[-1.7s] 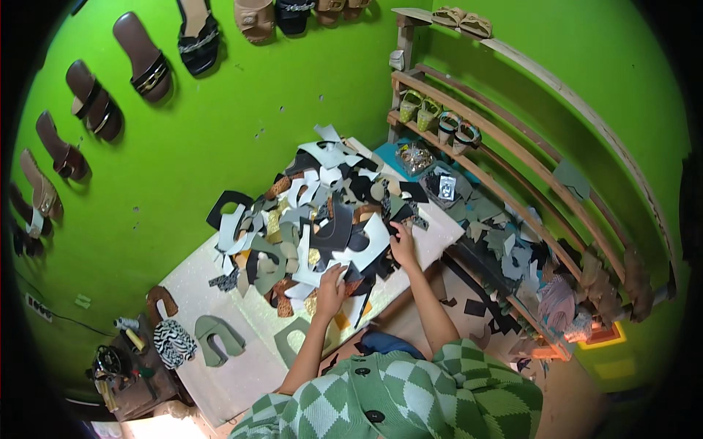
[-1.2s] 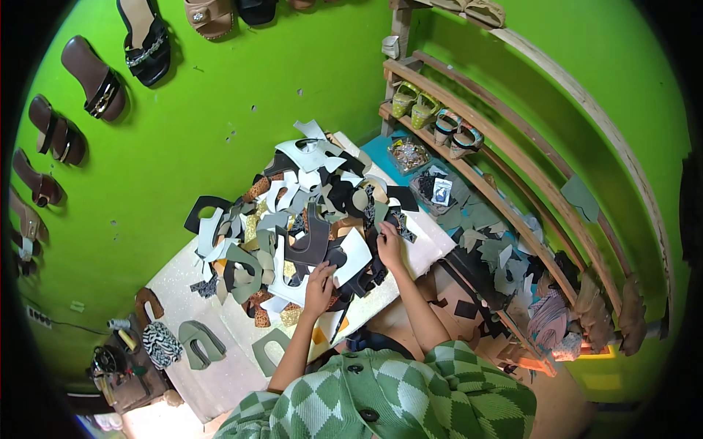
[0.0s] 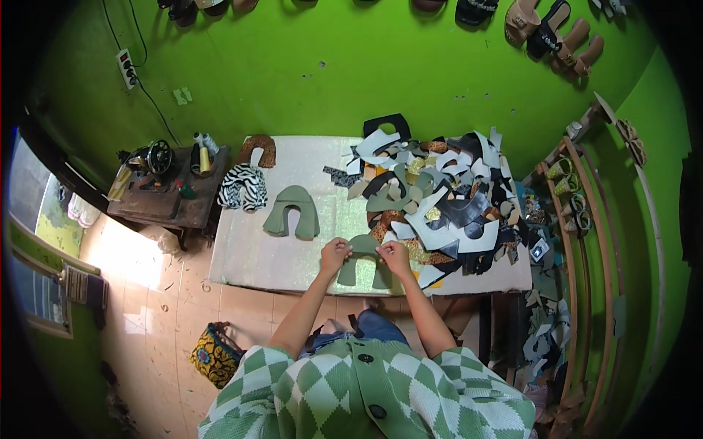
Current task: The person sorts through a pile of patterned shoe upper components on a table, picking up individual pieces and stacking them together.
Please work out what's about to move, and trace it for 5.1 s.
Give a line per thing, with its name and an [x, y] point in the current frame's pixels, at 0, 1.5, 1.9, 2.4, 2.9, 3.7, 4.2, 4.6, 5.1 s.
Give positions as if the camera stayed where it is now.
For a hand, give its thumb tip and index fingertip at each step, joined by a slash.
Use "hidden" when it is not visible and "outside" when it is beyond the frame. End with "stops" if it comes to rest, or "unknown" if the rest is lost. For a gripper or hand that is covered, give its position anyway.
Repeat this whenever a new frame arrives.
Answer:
green flat-topped U-shaped upper: [365, 267] hidden hidden hidden hidden hidden [353, 251] [303, 221] hidden
green rounded U-shaped upper: [364, 246] [367, 256] [367, 251] [369, 252] [369, 252] [368, 256] [351, 247] [303, 213] [303, 206]
left hand: [352, 248]/[350, 245] [348, 254]/[344, 249] [359, 270]/[365, 256] [358, 274]/[360, 257] [355, 270]/[361, 254] [354, 254]/[348, 251] [332, 249]/[328, 248] [287, 212]/[285, 212] [287, 205]/[284, 205]
right hand: [378, 250]/[382, 250] [386, 257]/[391, 250] [377, 272]/[371, 255] [380, 274]/[377, 257] [377, 271]/[374, 254] [383, 258]/[389, 255] [366, 245]/[369, 246] [320, 210]/[323, 212] [318, 206]/[322, 208]

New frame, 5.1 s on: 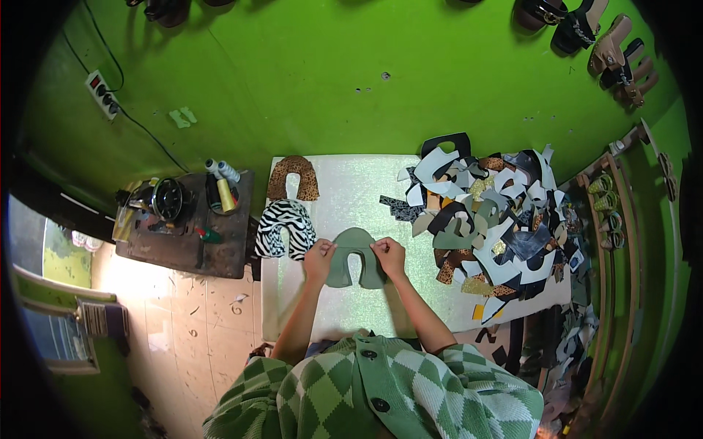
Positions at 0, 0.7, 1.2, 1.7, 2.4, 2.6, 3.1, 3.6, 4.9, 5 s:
green flat-topped U-shaped upper: [455, 237] [455, 237] [455, 237] [455, 237] [464, 237] [439, 287] [436, 309] [432, 304] [456, 304] [456, 304]
bunch of black and white cut uppers: [522, 250] [522, 250] [522, 250] [522, 250] [522, 250] [522, 250] [522, 250] [522, 250] [508, 250] [516, 237]
left hand: [335, 246]/[330, 246] [337, 251]/[330, 252] [354, 265]/[348, 243] [344, 261]/[340, 240] [409, 264]/[419, 243] [420, 281]/[436, 267] [428, 304]/[425, 303] [407, 309]/[414, 287] [461, 263]/[457, 244] [459, 260]/[456, 244]
right hand: [372, 245]/[377, 245] [376, 249]/[380, 245] [357, 264]/[359, 240] [399, 251]/[397, 237] [453, 249]/[450, 245] [442, 281]/[435, 279] [447, 300]/[442, 299] [441, 302]/[441, 288] [517, 247]/[526, 233] [524, 234]/[533, 218]

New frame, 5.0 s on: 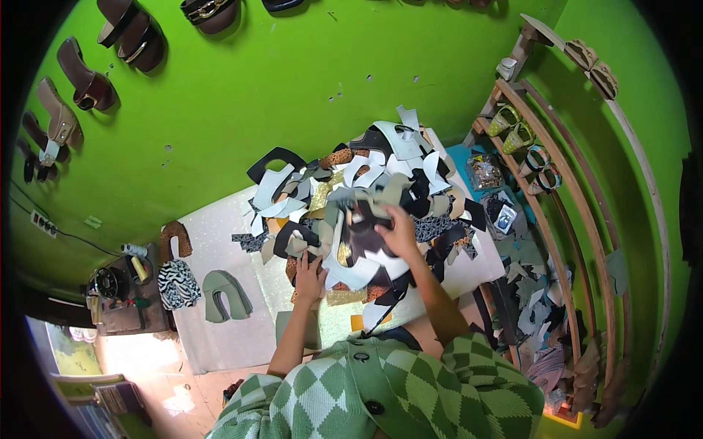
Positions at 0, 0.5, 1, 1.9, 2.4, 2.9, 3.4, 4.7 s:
bunch of black and white cut uppers: [365, 235] [317, 160] [293, 187] [290, 172] stops
green rounded U-shaped upper: hidden hidden hidden hidden hidden hidden [311, 290] [304, 311]
left hand: [327, 272]/[320, 256] [320, 275]/[314, 259] [327, 254]/[318, 230] [301, 192]/[294, 185] [325, 233]/[325, 218] [304, 265]/[306, 259] [303, 288]/[301, 280] [291, 307]/[285, 305]
right hand: [376, 227]/[381, 206] [347, 142]/[357, 139] [359, 240]/[366, 203] [415, 171]/[421, 162] [371, 222]/[372, 211] [361, 240]/[362, 237] [315, 300]/[310, 285] [314, 307]/[321, 306]

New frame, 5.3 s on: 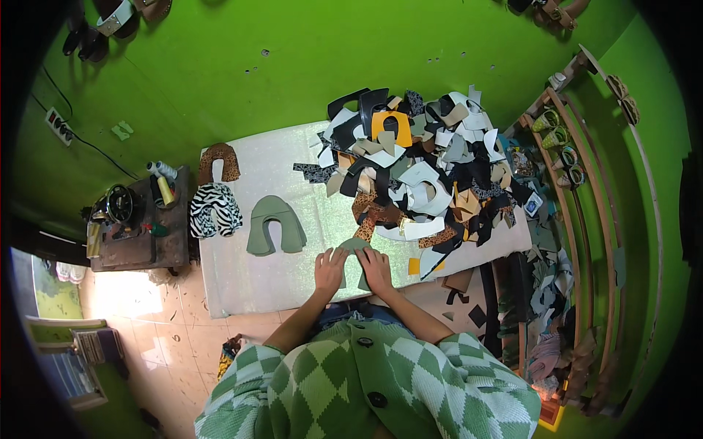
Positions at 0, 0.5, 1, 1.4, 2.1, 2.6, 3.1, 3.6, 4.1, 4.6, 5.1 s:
green rounded U-shaped upper: [353, 250] [356, 251] [352, 251] [351, 251] [291, 224] [273, 213] stops
left hand: [342, 261]/[346, 250] [341, 265]/[346, 251] [334, 265]/[337, 250] [334, 251]/[328, 244] [273, 230]/[271, 227] [258, 217]/[254, 215] [257, 221]/[248, 219] [257, 227]/[251, 221] [273, 233]/[261, 215] [272, 233]/[259, 216] [365, 204]/[364, 191]
right hand: [365, 262]/[358, 250] [378, 263]/[368, 251] [392, 259]/[389, 252] [364, 250]/[369, 245] [307, 217]/[310, 217] [289, 206]/[294, 205] [292, 217]/[298, 211] [302, 229]/[305, 219] [285, 235]/[278, 212] [324, 216]/[315, 201] [455, 161]/[464, 147]

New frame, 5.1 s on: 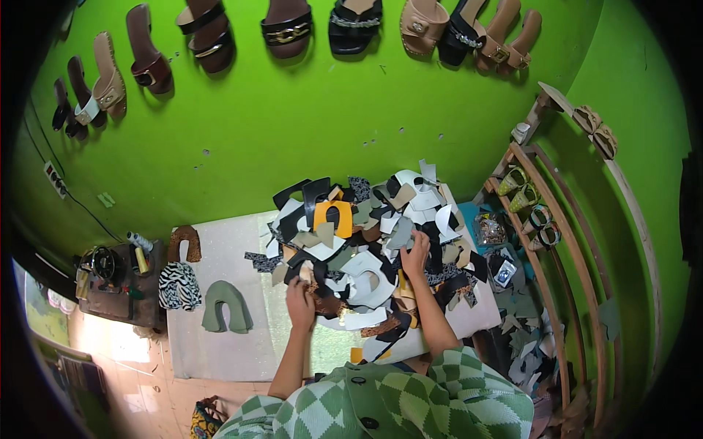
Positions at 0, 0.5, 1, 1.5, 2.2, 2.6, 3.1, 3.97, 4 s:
gray U-shaped upper: hidden hidden hidden hidden [311, 308] [319, 307] [324, 300] [307, 308] [307, 308]
left hand: [307, 294]/[306, 282] [330, 316]/[330, 307] [337, 286]/[336, 278] [341, 272]/[330, 263] [294, 310]/[287, 308] [306, 328]/[292, 318] [320, 302]/[302, 289] [327, 322]/[317, 307] [328, 323]/[316, 307]
right hand: [404, 246]/[413, 231] [379, 232]/[374, 211] [370, 257]/[367, 251] [393, 282]/[389, 274] [338, 280]/[337, 268] [349, 263]/[352, 259] [365, 246]/[364, 246] [335, 317]/[323, 300] [334, 316]/[323, 300]

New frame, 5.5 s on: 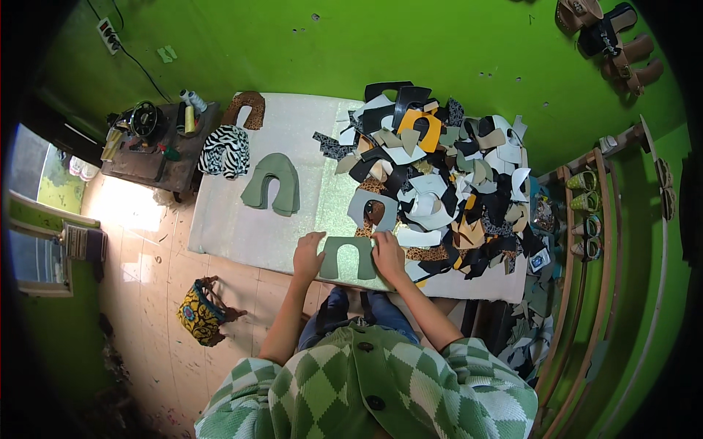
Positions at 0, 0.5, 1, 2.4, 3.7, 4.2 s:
green rounded U-shaped upper: hidden hidden [468, 162] [350, 230] [349, 238] [348, 238]
left hand: [326, 253]/[325, 234] [334, 252]/[334, 233] [362, 236]/[365, 223] [340, 234]/[335, 225] [334, 236]/[326, 232] [332, 236]/[330, 232]
right hand: [375, 248]/[374, 236] [405, 231]/[399, 224] [472, 170]/[477, 165] [366, 235]/[365, 226] [362, 236]/[370, 235] [361, 238]/[366, 233]

